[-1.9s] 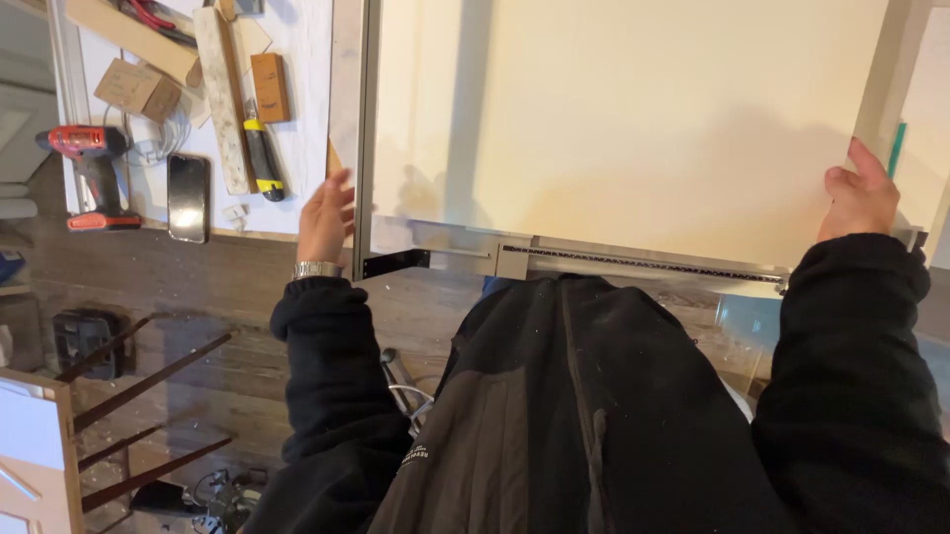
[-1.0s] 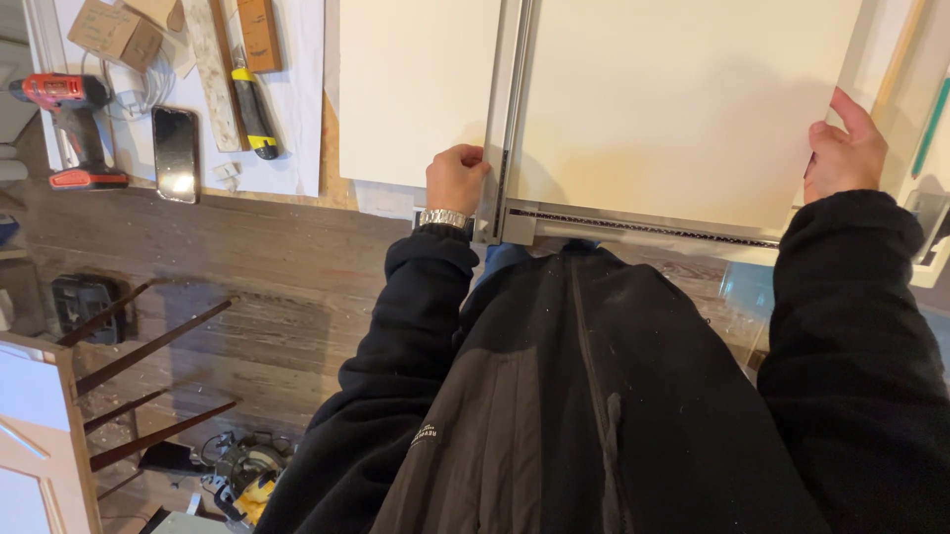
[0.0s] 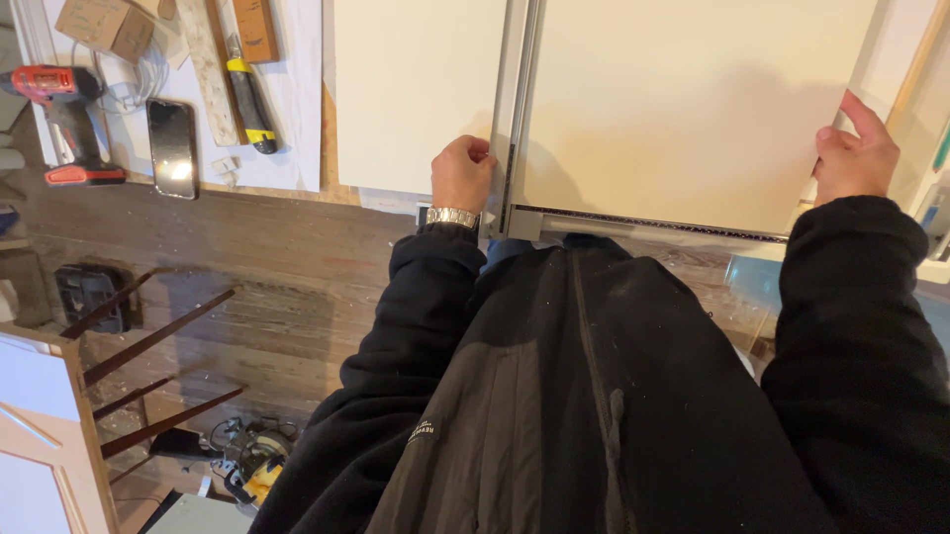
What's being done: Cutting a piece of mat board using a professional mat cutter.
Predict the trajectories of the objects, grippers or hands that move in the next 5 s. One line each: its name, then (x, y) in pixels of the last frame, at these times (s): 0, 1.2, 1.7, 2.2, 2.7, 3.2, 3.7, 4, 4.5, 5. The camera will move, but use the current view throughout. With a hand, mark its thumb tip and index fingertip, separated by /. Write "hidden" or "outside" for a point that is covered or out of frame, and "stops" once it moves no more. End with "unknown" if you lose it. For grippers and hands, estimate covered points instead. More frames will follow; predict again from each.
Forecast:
hinged aluminum guide rail of the mat cutter: (515, 104) (510, 108) (510, 109) (511, 108) (514, 108) (551, 62) stops
left hand: (491, 156)/(486, 148) (489, 157)/(485, 149) (489, 157)/(485, 149) (489, 157)/(485, 148) (495, 156)/(487, 152) (519, 159)/(502, 167) (517, 184)/(501, 191) (515, 182)/(499, 189) (513, 185)/(497, 191) (478, 179)/(471, 175)
right hand: (825, 126)/(841, 89) (819, 128)/(836, 96) (818, 129)/(832, 95) (818, 127)/(832, 94) (829, 131)/(841, 111) (736, 21)/(735, 8) outside outside outside outside

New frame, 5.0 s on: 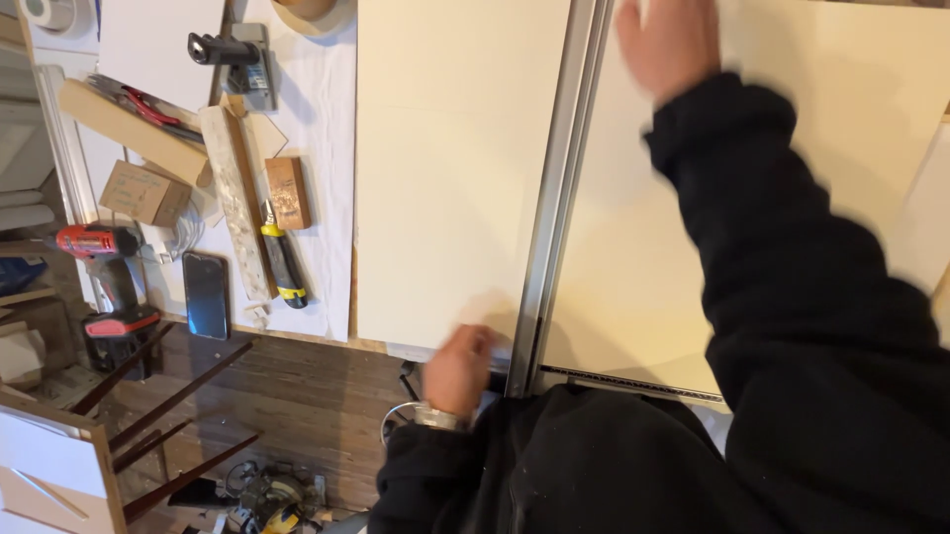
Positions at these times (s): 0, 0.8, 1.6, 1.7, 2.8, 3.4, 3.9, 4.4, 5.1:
large cream mat board: (616, 178) (616, 178) (616, 178) (616, 178) (612, 182) (639, 193) (681, 194) (748, 197) (748, 197)
hinged aluminum guide rail of the mat cutter: (558, 181) (558, 181) (540, 256) (538, 255) (405, 227) stops
silver mat guide bar with black knobs: hidden hidden hidden hidden hidden hidden (507, 245) (499, 202) (475, 165)
left hand: (486, 337)/(479, 332) (398, 318)/(392, 301) (526, 372)/(510, 355) (528, 373)/(506, 358) (375, 321)/(356, 306) (344, 335)/(331, 324) (502, 379)/(502, 364) (488, 291)/(485, 276) (491, 301)/(468, 294)
right hand: (622, 36)/outside (625, 356)/(627, 343) (817, 356)/(839, 344) (815, 350)/(841, 341) (823, 331)/(845, 331) (873, 319)/(879, 319) unknown

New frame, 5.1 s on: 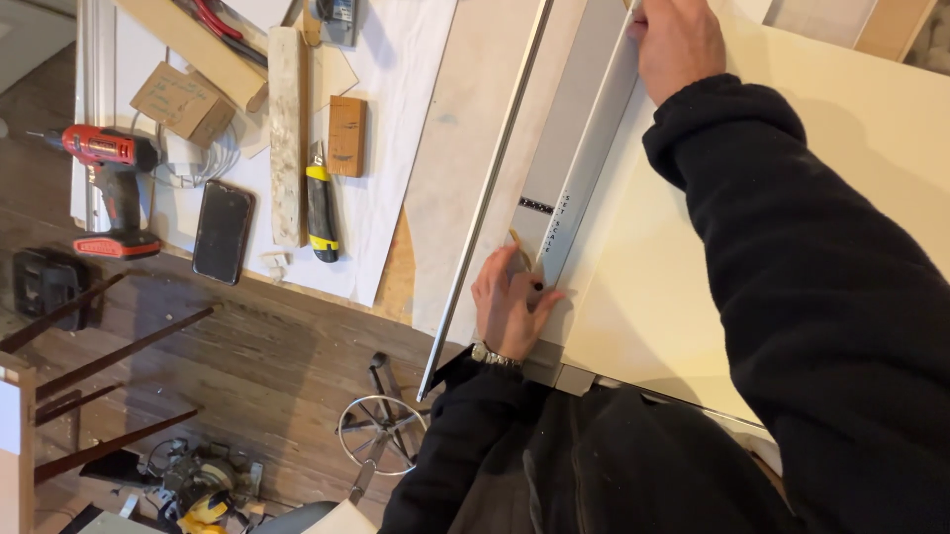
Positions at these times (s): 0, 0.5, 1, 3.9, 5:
large cream mat board: (831, 208) (831, 208) (831, 208) (804, 250) (755, 254)
left hand: (557, 291)/(535, 280) (551, 282)/(523, 262) (552, 298)/(529, 268) (531, 240)/(500, 225) (480, 226)/(479, 207)
right hand: (641, 25)/(646, 23) (610, 140)/(621, 95) (609, 161)/(622, 105) outside outside

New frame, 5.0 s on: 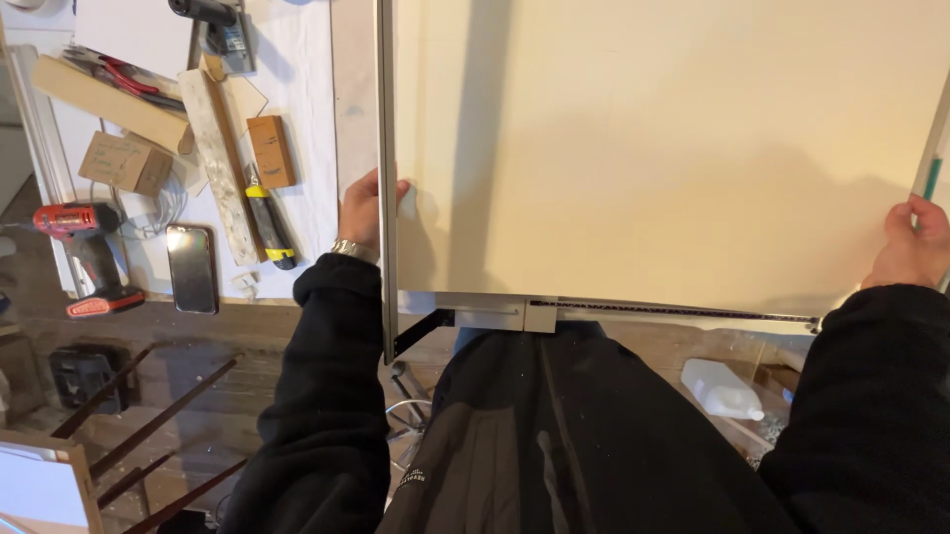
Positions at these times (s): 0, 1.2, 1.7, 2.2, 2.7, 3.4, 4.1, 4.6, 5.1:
large cream mat board: (653, 141) (593, 174) (598, 170) (598, 170) (598, 170) (598, 170) (598, 170) (598, 170) (589, 118)
hinged aluminum guide rail of the mat cutter: (386, 163) (386, 163) (386, 163) (386, 163) (386, 163) (386, 163) (456, 156) (531, 138) (532, 139)
left hand: (404, 185)/(402, 170) (353, 160)/(356, 139) (334, 172)/(335, 156) (524, 321)/(542, 293) (519, 317)/(537, 292) (518, 345)/(543, 319) (443, 236)/(454, 230) (509, 240)/(509, 224) (513, 240)/(510, 225)
right hand: (891, 209)/(899, 197) (832, 179)/(836, 168) (620, 293)/(619, 293) (582, 286)/(582, 291) (579, 289)/(582, 294) (580, 289)/(582, 293) (647, 276)/(636, 283) (707, 234)/(692, 247) (811, 194)/(830, 194)

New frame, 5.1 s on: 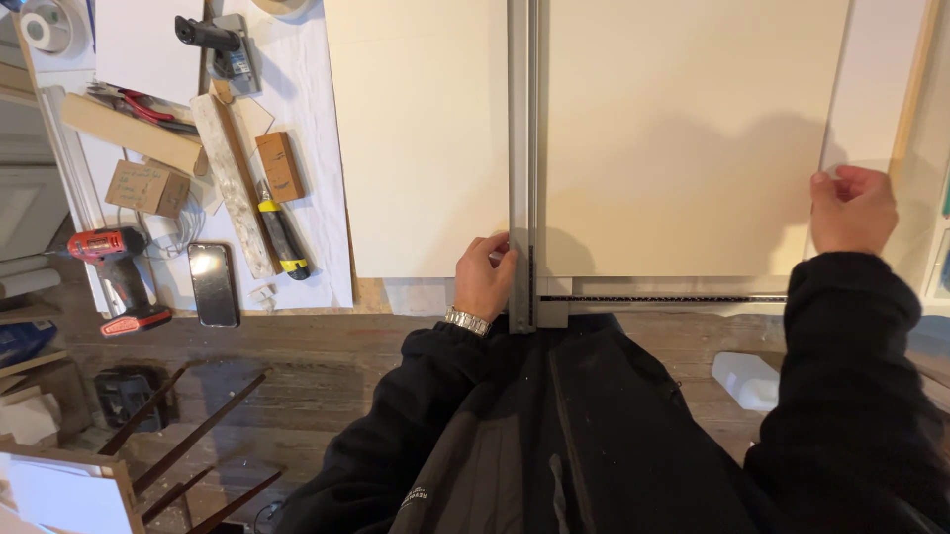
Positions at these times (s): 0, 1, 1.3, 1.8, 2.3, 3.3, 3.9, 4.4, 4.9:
large cream mat board: (582, 122) (580, 122) (578, 122) (592, 134) (586, 167) (582, 176) (582, 186) (582, 194) (582, 195)
hinged aluminum guide rail of the mat cutter: (524, 148) (521, 143) (519, 147) (523, 155) (516, 182) (519, 190) (526, 205) stops
left hand: (512, 251)/(508, 235) (514, 293)/(503, 298) (511, 291)/(502, 296) (513, 292)/(505, 297) (509, 292)/(500, 296) (509, 289)/(500, 294) (477, 288)/(462, 285) (421, 295)/(350, 277) (421, 295)/(352, 278)
right hand: (820, 181)/(841, 179) (814, 165)/(822, 162) (816, 162)/(823, 156) (829, 161)/(838, 142) (829, 174)/(840, 139) (821, 187)/(832, 154) (823, 186)/(827, 159) stops

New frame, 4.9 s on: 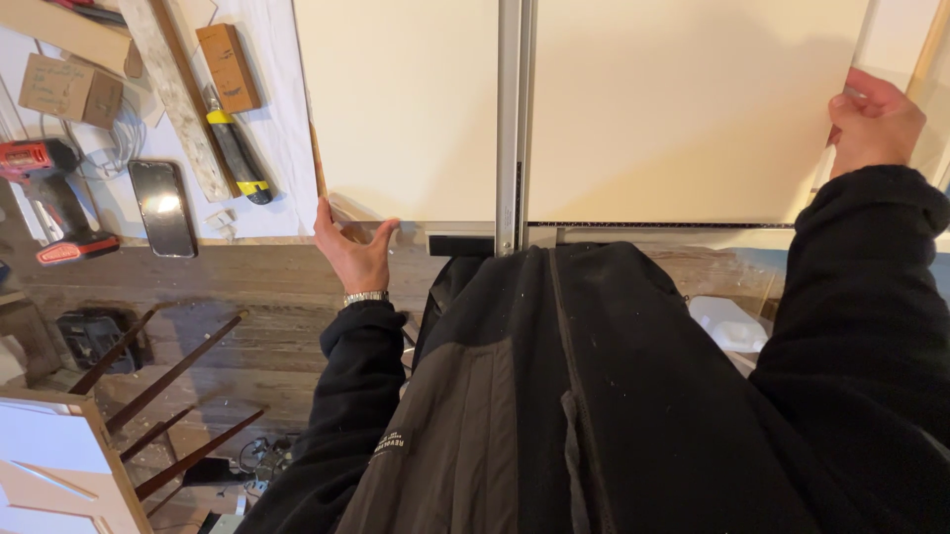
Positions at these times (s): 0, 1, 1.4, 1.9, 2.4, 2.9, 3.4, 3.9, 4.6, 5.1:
large cream mat board: (574, 101) (578, 23) (579, 18) (568, 105) (563, 106) (563, 103) (546, 93) (541, 92) (544, 81) (564, 92)
left hand: (398, 220)/(320, 199) (471, 263)/(478, 265) (475, 258)/(482, 263) (470, 269)/(476, 276) (367, 218)/(315, 179) (367, 212)/(325, 176) (345, 205)/(321, 169) (341, 206)/(318, 170) (344, 202)/(322, 169) (349, 201)/(323, 166)
right hand: (835, 99)/(840, 73) (829, 102)/(838, 83) (829, 100)/(837, 83) (830, 110)/(841, 87) (830, 91)/(837, 69) (828, 92)/(832, 69) (818, 94)/(825, 73) (819, 97)/(824, 78) (789, 193)/(803, 174) (780, 204)/(809, 169)

